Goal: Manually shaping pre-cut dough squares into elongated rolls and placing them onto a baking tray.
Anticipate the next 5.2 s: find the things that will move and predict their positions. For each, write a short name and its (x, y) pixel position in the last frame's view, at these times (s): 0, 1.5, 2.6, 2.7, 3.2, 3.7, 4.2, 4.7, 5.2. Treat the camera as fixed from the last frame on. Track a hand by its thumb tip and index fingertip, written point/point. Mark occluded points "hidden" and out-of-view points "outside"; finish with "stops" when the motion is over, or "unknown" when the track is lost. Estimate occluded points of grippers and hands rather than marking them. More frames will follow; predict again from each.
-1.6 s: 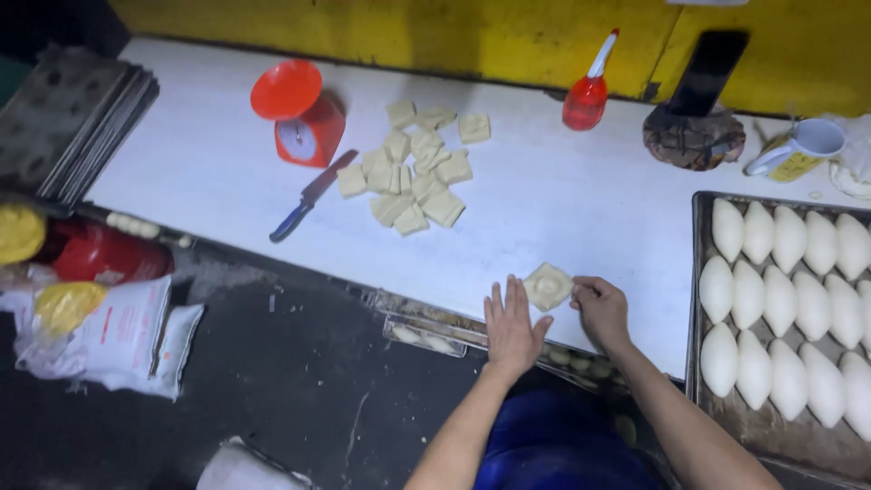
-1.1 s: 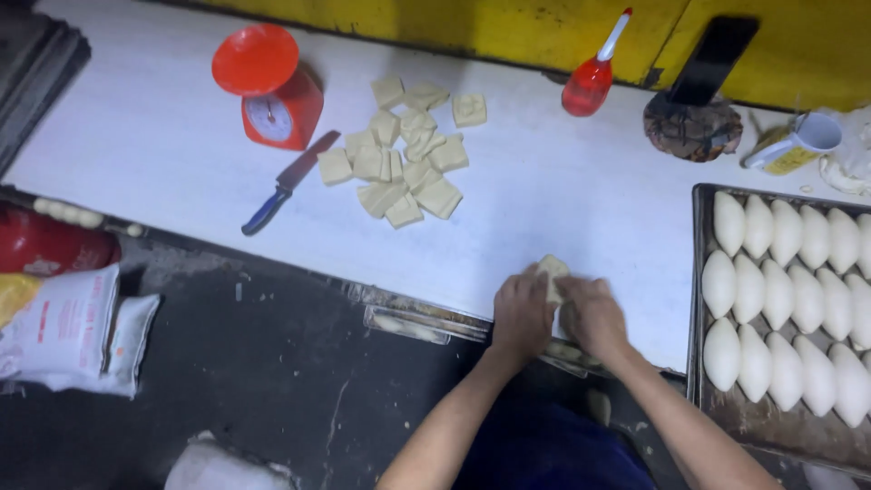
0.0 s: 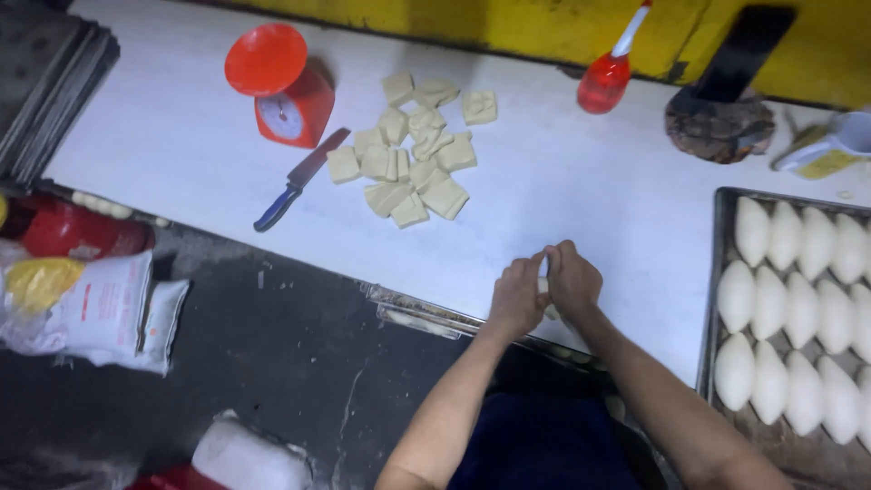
pale dough piece: (544, 287) (549, 298) (553, 294) (556, 299) (558, 300) (558, 308) (565, 327) (578, 305) (572, 299)
left hand: (549, 296)/(541, 255) (552, 300)/(545, 278) (560, 303)/(553, 271) (562, 310)/(554, 278) (562, 301)/(557, 269) (565, 315)/(556, 281) (561, 337)/(558, 307) (593, 303)/(589, 273) (586, 248)/(577, 244)
right hand: (550, 245)/(555, 265) (549, 241)/(555, 266) (566, 253)/(567, 271) (566, 257)/(563, 274) (563, 260)/(564, 281) (558, 267)/(561, 289) (562, 343)/(566, 306) (585, 298)/(588, 259) (606, 235)/(577, 229)

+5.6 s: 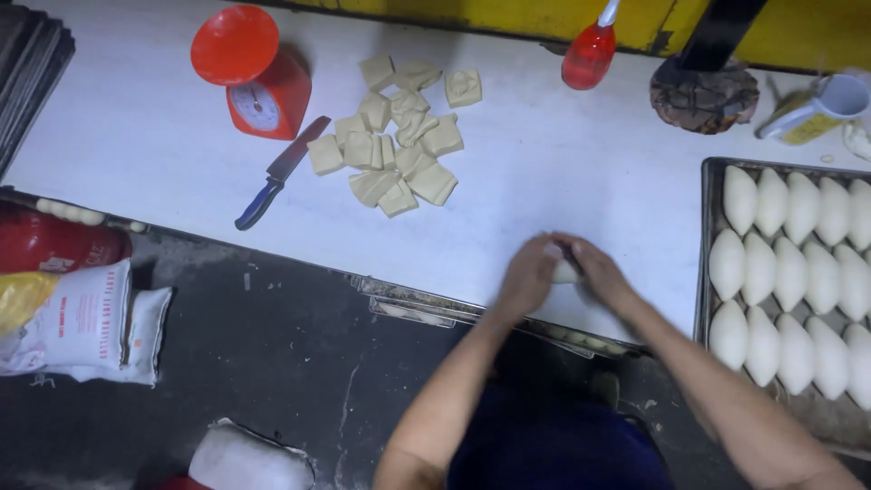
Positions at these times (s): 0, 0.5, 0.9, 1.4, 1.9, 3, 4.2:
pale dough piece: (563, 271) (556, 353) (764, 411) (769, 401) (742, 395) stops
pale dough piece: (325, 154) (325, 154) (325, 154) (325, 154) (325, 154) (378, 242) (532, 253)
left hand: (553, 251)/(554, 238) (492, 261)/(493, 254) (500, 262)/(500, 257) (504, 264)/(507, 255) (497, 266)/(498, 253) (383, 246)/(353, 240) (497, 226)/(528, 249)
right hand: (573, 240)/(552, 236) (556, 377)/(547, 334) (755, 450)/(761, 408) (749, 428)/(754, 390) (581, 314)/(577, 297) (521, 267)/(526, 246) (550, 253)/(540, 245)

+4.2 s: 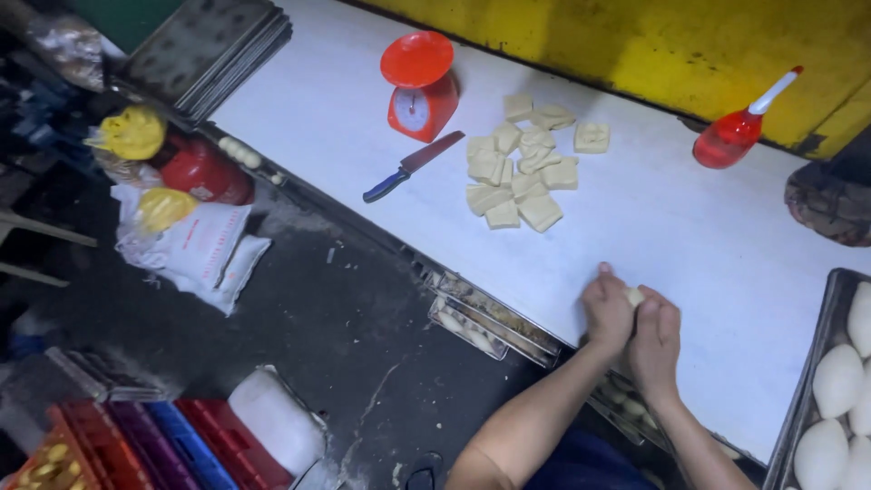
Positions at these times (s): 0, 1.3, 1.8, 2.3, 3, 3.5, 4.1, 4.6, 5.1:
pale dough piece: (633, 298) (625, 315) (633, 305) (632, 316) (626, 316) (622, 315) (629, 318) (632, 313) hidden
left hand: (605, 263)/(628, 294) (626, 345)/(620, 312) (628, 294)/(617, 285) (631, 298)/(624, 291) (618, 314)/(619, 301) (618, 304)/(621, 295) (625, 315)/(628, 295) (644, 314)/(642, 279) (641, 323)/(641, 282)
right hand: (655, 301)/(643, 292) (634, 335)/(629, 323) (633, 302)/(639, 295) (650, 263)/(637, 287) (632, 255)/(620, 283) (624, 264)/(619, 294) (634, 269)/(631, 295) (648, 272)/(646, 291) (649, 290)/(649, 304)

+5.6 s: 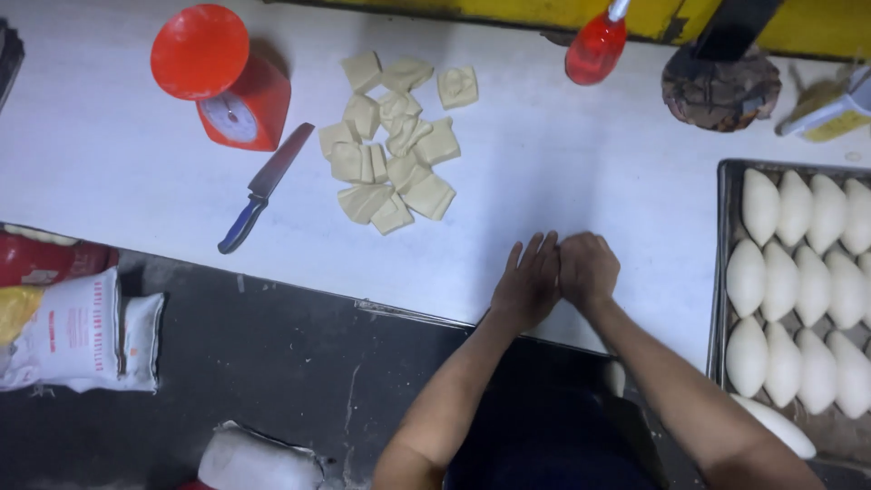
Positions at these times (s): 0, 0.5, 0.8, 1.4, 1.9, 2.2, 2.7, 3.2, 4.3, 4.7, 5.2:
pale dough piece: (777, 427) (777, 427) (777, 427) (777, 427) (777, 427) (777, 427) (777, 427) (797, 435) (748, 412) stops
pale dough piece: hidden hidden (562, 296) (600, 296) (577, 297) (564, 298) (590, 402) (839, 440) hidden hidden hidden
pale dough piece: (347, 162) (347, 162) (347, 162) (347, 162) (347, 162) (347, 162) (347, 162) (347, 162) (347, 162) (337, 171) (318, 178)
left hand: (564, 285)/(558, 249) (567, 295)/(562, 258) (566, 310)/(562, 272) (607, 315)/(591, 280) (590, 237)/(576, 243) (532, 277)/(530, 256) (501, 278)/(501, 268) (808, 461)/(823, 426) (441, 270)/(426, 251) (365, 176)/(330, 156) (291, 176)/(295, 163)
right hand: (565, 247)/(569, 263) (567, 257)/(571, 270) (567, 267)/(569, 281) (627, 311)/(611, 260) (619, 233)/(580, 228) (579, 285)/(564, 256) (607, 429)/(584, 382) (862, 482)/(849, 421) (544, 318)/(542, 289) (516, 269)/(525, 246) (517, 264)/(527, 249)

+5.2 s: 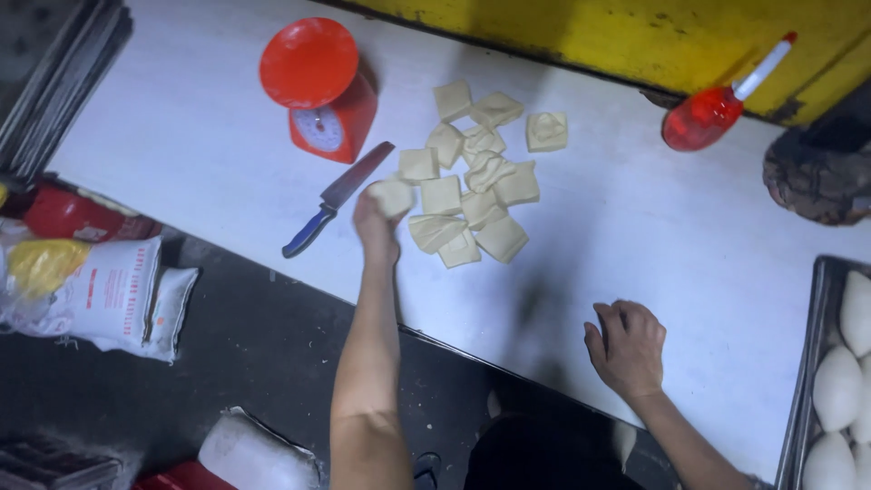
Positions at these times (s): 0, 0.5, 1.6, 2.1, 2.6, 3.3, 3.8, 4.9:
pale dough piece: (391, 197) (467, 264) (628, 370) (642, 354) (646, 356) (641, 354) (643, 351) (640, 369)
left hand: (371, 196)/(375, 182) (469, 278)/(452, 254) (628, 346)/(642, 378) (652, 375)/(655, 360) (673, 428)/(662, 373) (651, 408)/(648, 386) (650, 336)/(635, 304) (636, 369)/(638, 351)
right hand: (587, 327)/(598, 311) (591, 330)/(601, 311) (722, 394)/(683, 406) (665, 395)/(662, 390) (673, 372)/(668, 358) (665, 390)/(649, 373) (642, 336)/(654, 322) (670, 305)/(642, 344)

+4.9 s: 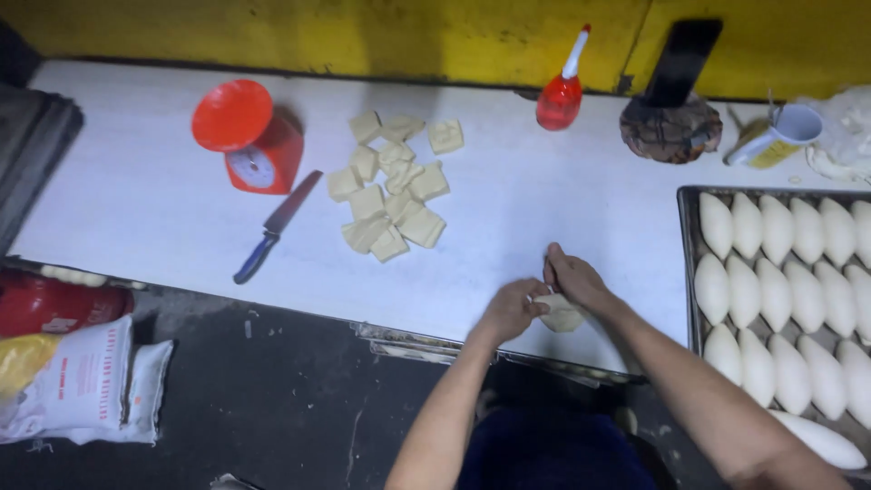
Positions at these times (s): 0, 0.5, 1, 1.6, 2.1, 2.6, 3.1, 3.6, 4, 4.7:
pale dough piece: (558, 312) (556, 310) (561, 309) hidden hidden hidden (571, 319) (573, 325) (575, 330) hidden
left hand: (547, 307)/(547, 293) (548, 308)/(547, 287) (557, 306)/(551, 279) (568, 312)/(560, 266) (571, 317)/(564, 279) (579, 315)/(572, 279) (580, 328)/(573, 291) (572, 327)/(568, 294) (569, 340)/(571, 308) (577, 296)/(576, 259)
right hand: (550, 242)/(544, 283) (541, 253)/(550, 283) (558, 249)/(559, 270) (566, 263)/(568, 280) (566, 277)/(574, 296) (576, 275)/(576, 292) (575, 285)/(577, 303) (570, 290)/(575, 290) (574, 345)/(570, 312) (574, 286)/(571, 260)

